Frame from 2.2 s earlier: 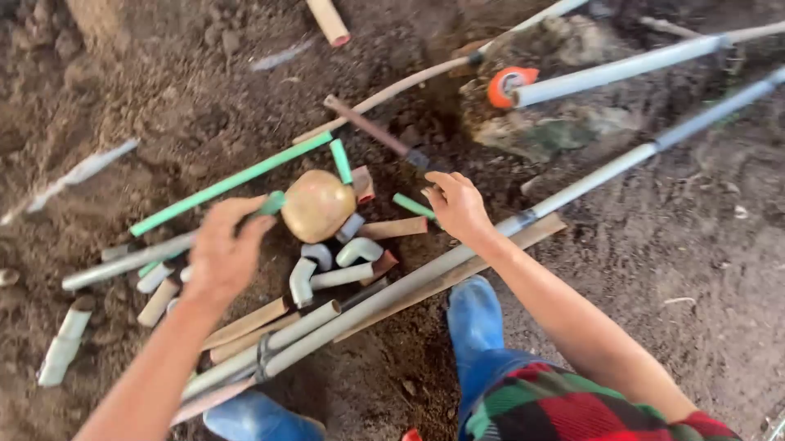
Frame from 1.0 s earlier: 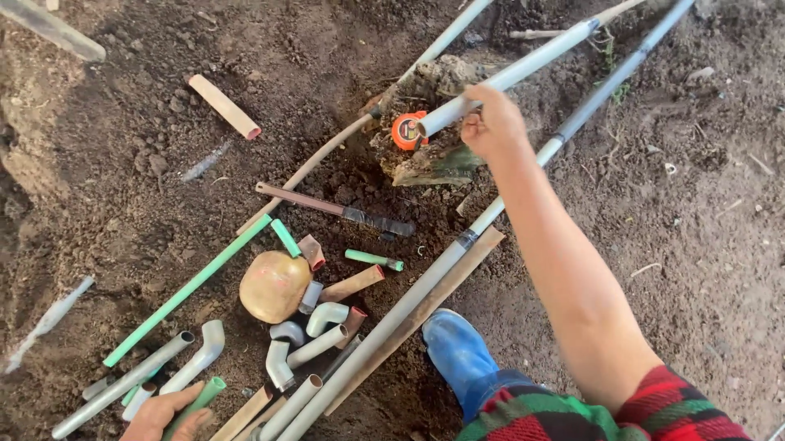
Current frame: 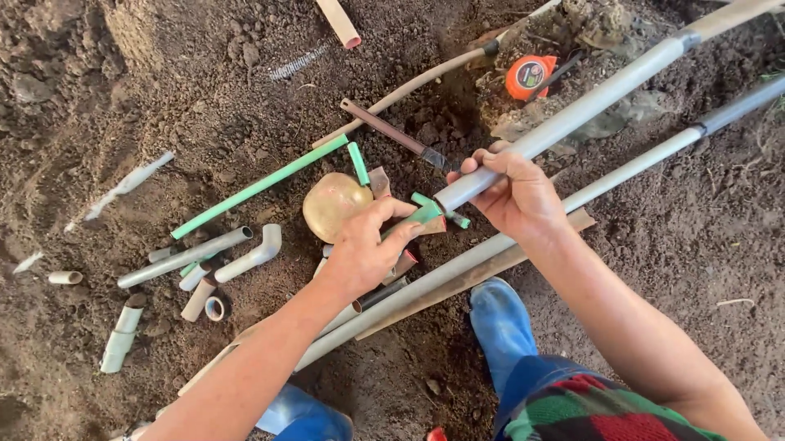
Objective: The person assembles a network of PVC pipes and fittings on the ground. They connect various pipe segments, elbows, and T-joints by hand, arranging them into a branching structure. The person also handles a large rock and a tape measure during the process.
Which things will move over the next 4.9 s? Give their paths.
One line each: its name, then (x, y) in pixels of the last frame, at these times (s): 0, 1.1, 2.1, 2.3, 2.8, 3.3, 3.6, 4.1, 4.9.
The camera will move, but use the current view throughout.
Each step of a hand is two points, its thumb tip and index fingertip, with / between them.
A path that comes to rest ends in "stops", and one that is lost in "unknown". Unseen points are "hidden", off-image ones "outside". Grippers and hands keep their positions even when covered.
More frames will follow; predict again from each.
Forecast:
long gray pipe with attached hose: (564, 123) (562, 118) (524, 100) (524, 100) (524, 100) (524, 100) (524, 100) (570, 72) (584, 102)
curved green pipe: (417, 217) (277, 295) (188, 320) (191, 293) stops
gray elbow fitting: (270, 241) (270, 241) (270, 241) (270, 241) (271, 242) (216, 168) (317, 190) (346, 205) (429, 188)
short gray pipe segment: (238, 266) (238, 266) (238, 266) (238, 266) (250, 260) (291, 180) (383, 191) (407, 204) (434, 255)
left hand: (417, 228)/(415, 214) (401, 248)/(393, 227) (257, 310)/(256, 301) (250, 316)/(245, 306) (266, 270)/(251, 250) (268, 181)/(261, 166) (363, 199)/(347, 179) (392, 219)/(376, 199) (425, 229)/(426, 195)
right hand: (485, 160)/(498, 148) (487, 160)/(495, 148) (465, 169)/(458, 174) (421, 253)/(416, 247) (419, 256)/(421, 246) (466, 158)/(466, 161) (565, 87)/(564, 98) (571, 58)/(569, 71) (532, 119)/(536, 114)

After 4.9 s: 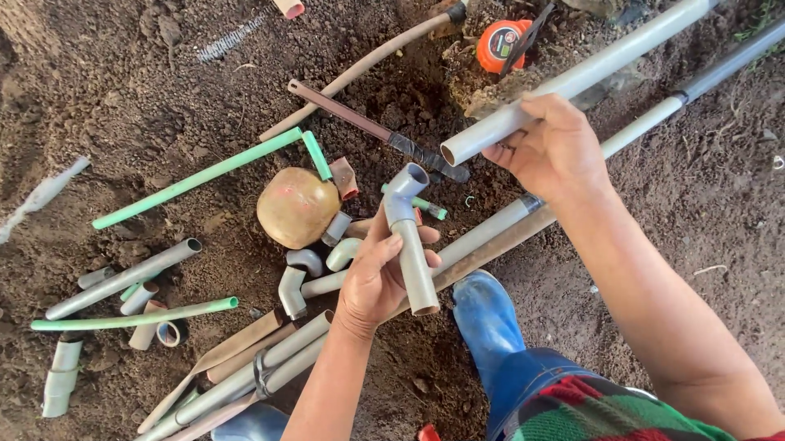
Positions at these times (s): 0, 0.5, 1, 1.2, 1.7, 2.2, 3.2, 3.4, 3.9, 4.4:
long gray pipe with attached hose: (577, 80) (573, 81) (562, 87) (555, 93) (545, 92) (538, 94) (514, 94) (466, 106) (407, 249) (397, 208)
gray elbow fitting: (402, 192) (423, 173) (414, 178) (410, 177) (402, 176) (403, 177) (356, 246) (304, 229) (288, 329) (222, 391)
short gray pipe segment: (415, 269) (410, 240) (374, 200) (363, 189) (351, 165) (375, 174) (318, 271) (255, 230) (226, 326) (160, 422)
left hand: (401, 239)/(398, 196) (401, 212)/(401, 163) (422, 196)/(398, 170) (409, 190)/(390, 170) (408, 191)/(386, 168) (407, 197)/(384, 177) (381, 230)/(349, 215) (326, 209)/(291, 199) (283, 286)/(258, 282) (236, 341)/(212, 336)
right hand: (519, 103)/(521, 96) (517, 102)/(512, 105) (502, 117)/(506, 109) (494, 121)/(501, 112) (481, 120)/(492, 114) (461, 125)/(476, 123) (414, 155)/(421, 152) (393, 179)/(417, 203) (401, 325)/(351, 243) (524, 147)/(501, 147)

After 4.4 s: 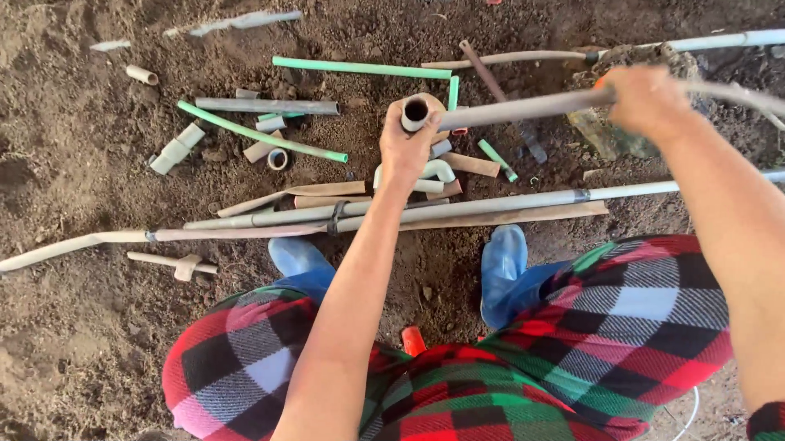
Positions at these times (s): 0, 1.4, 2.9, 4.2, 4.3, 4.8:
long gray pipe with attached hose: (540, 107) (508, 130) (479, 132) (499, 127) stops
short gray pipe segment: (415, 114) (421, 148) (433, 121) (434, 119) (433, 117) (442, 110)
short pale gray pipe: (427, 186) (399, 183) (440, 72) (437, 186) (425, 185) (434, 195)
left hand: (438, 116)/(423, 110) (432, 146)/(418, 140) (432, 137)/(430, 129) (430, 137)/(425, 128) (429, 136)/(424, 128) (440, 132)/(436, 128)
right hand: (620, 111)/(606, 108) (428, 191)/(433, 196) (399, 113)/(396, 88) (452, 182)/(456, 174) (440, 190)/(446, 184) (502, 155)/(499, 115)

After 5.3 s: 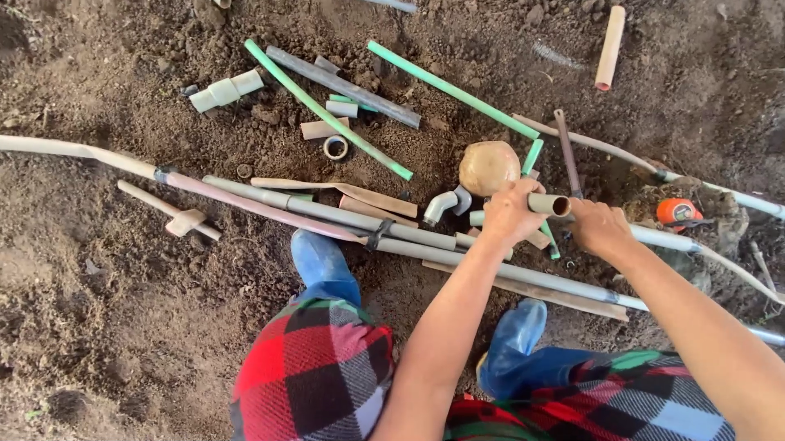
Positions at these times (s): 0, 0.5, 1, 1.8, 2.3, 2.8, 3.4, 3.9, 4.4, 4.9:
long gray pipe with attached hose: (638, 233) (597, 220) (642, 231) (653, 226) (678, 237) (726, 269) (767, 304) (768, 371) (679, 318) (661, 304)
gray elbow fitting: hidden hidden hidden (540, 204) (567, 190) (616, 197) (621, 242) (627, 297) (549, 263) (538, 255)
short gray pipe segment: (548, 205) (551, 195) (546, 209) (578, 230) (592, 223) (642, 227) (675, 230) (681, 249) (588, 208) (564, 215)
small gray pipe coupling: (342, 109) (342, 109) (342, 109) (345, 111) (468, 112) (534, 224) (621, 222) (657, 189) (724, 194) (731, 217)
left hand: (542, 216)/(540, 199) (564, 208)/(539, 191) (547, 229)/(535, 190) (355, 115)/(335, 106) (460, 108)/(470, 109) (557, 201)/(552, 182) (638, 235)/(643, 205) (728, 173)/(704, 91) (764, 227)/outside (745, 262)/outside
right hand: (569, 229)/(567, 215) (593, 247)/(596, 210) (551, 225)/(546, 206) (573, 229)/(564, 202) (590, 217)/(590, 193) (636, 220)/(626, 200) (644, 248)/(650, 209) (619, 283)/(627, 264) (550, 243)/(548, 215) (540, 238)/(537, 206)

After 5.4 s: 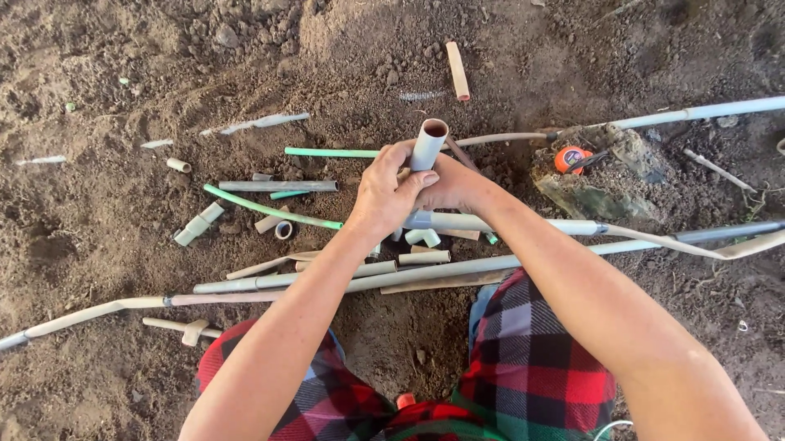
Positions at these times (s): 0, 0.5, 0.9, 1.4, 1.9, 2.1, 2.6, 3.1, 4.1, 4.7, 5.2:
long gray pipe with attached hose: (527, 225) (493, 221) (474, 247) (469, 251) (501, 231) (513, 209) (546, 158) (528, 190) (500, 197) (463, 205) (497, 199)
gray elbow fitting: (415, 220) (416, 216) hidden hidden hidden (424, 209) (404, 183) hidden hidden hidden hidden
short gray pipe segment: hidden hidden hidden (423, 203) (412, 208) (392, 190) (328, 206) (434, 201) (390, 179) (401, 189) (418, 188)
small gray pipe coupling: (428, 145) (421, 153) (427, 176) (438, 156) hidden hidden hidden hidden hidden hidden hidden
left hand: (437, 175)/(423, 148) (424, 173)/(413, 147) (434, 194)/(421, 174) (425, 210)/(413, 184) (443, 200)/(431, 190) (430, 185)/(416, 174) (379, 179)/(362, 177) (459, 189)/(447, 186) (415, 166)/(402, 165) (426, 184)/(408, 185) (430, 185)/(415, 184)
right hand: (405, 214)/(397, 177) (415, 175)/(416, 123) (417, 192)/(418, 181) (427, 169)/(432, 162) (664, 214)/(674, 217) (696, 273)/(673, 286) outside (618, 176)/(635, 164) (602, 195)/(603, 192) (472, 207)/(460, 178) (406, 231)/(401, 196)

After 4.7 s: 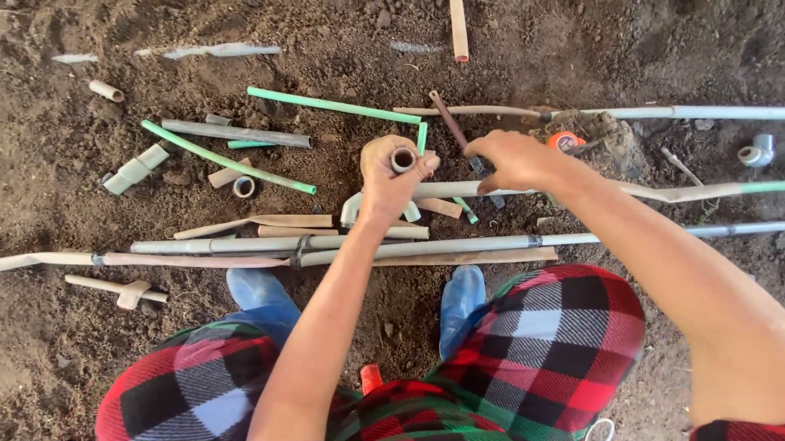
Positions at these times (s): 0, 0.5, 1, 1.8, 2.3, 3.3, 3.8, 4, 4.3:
long gray pipe with attached hose: (472, 189) (510, 187) (502, 184) (514, 182) (514, 177) (566, 175) (537, 155) (533, 156) (539, 161)
gray elbow fitting: hidden hidden hidden (409, 184) (409, 177) (443, 158) (459, 173) (465, 182) (462, 185)
short gray pipe segment: (402, 160) (419, 161) (421, 162) (333, 162) (368, 207) (332, 210) stops
pale stepped pipe fitting: (135, 169) (135, 169) (135, 169) (135, 169) (135, 169) (135, 169) (135, 169) (144, 163) (155, 173)
left hand: (438, 162)/(418, 161) (441, 163)/(424, 159) (432, 169)/(423, 163) (324, 117)/(320, 126) (403, 200)/(376, 153) (316, 117)/(321, 125) (156, 175)/(122, 145) (150, 177)/(130, 151) (169, 191)/(153, 180)
right hand: (479, 191)/(468, 156) (399, 206)/(395, 166) (403, 211)/(401, 186) (403, 201)/(419, 191) (406, 197)/(414, 183) (461, 183)/(457, 164) (470, 186)/(473, 182) (478, 191)/(475, 184) (478, 190)/(485, 185)

